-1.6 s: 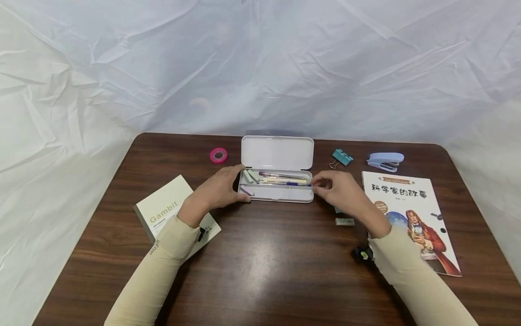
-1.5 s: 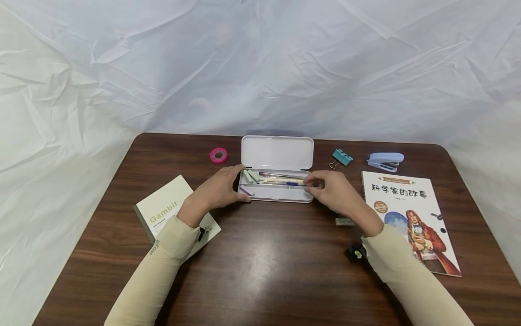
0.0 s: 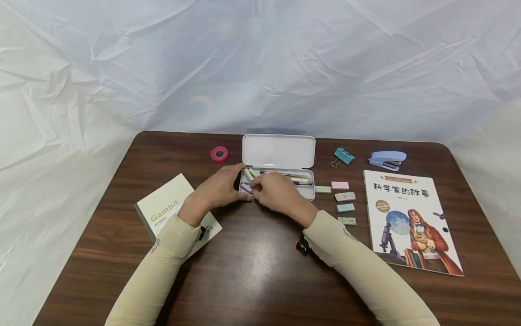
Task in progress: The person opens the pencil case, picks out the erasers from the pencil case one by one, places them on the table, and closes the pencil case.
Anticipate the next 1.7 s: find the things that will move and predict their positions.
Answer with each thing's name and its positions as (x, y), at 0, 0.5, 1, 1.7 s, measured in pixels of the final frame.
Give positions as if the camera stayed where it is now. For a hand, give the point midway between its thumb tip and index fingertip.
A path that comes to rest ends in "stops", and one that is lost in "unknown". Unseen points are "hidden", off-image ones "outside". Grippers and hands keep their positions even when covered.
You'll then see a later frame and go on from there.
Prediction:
light purple eraser: (248, 189) (252, 188) (282, 183) (327, 194)
right hand: (252, 191) (258, 189) (291, 185) (337, 194)

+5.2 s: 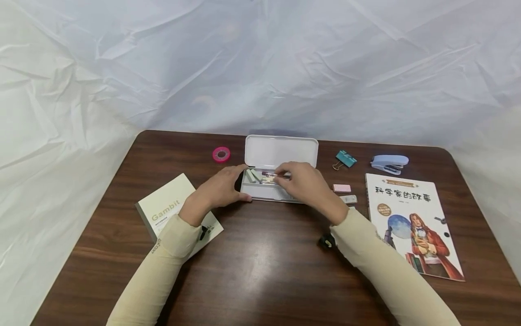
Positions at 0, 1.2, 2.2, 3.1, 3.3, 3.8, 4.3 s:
pale green eraser: (257, 176) (256, 175) (289, 181) (327, 209) stops

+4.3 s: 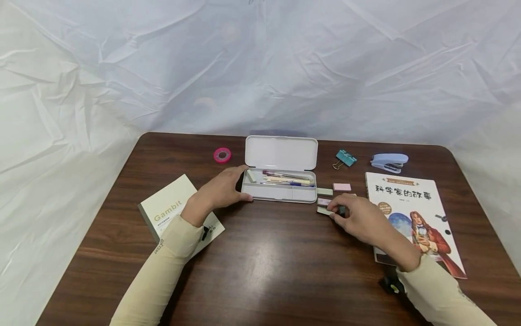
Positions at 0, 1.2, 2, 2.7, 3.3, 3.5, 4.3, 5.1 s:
pale green eraser: (252, 177) (252, 177) (252, 177) (252, 177) (252, 177) (252, 176) (252, 176) (296, 209)
right hand: (332, 215) (330, 219) (311, 202) (268, 179) (255, 178) (254, 178) (258, 178) (306, 212)

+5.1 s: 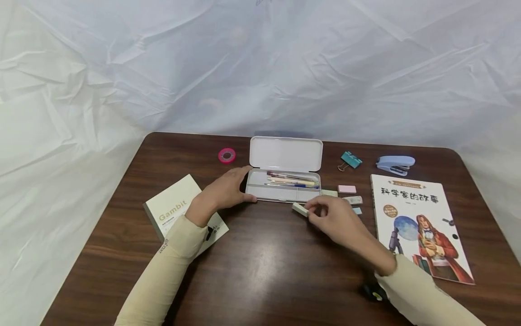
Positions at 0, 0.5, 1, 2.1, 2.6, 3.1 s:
pale green eraser: (300, 210) (326, 224) (328, 224) stops
left hand: (256, 184) (256, 184) (256, 184) (257, 185) (255, 178) (252, 154)
right hand: (310, 213) (335, 228) (337, 229) (334, 234) (330, 197) (329, 154)

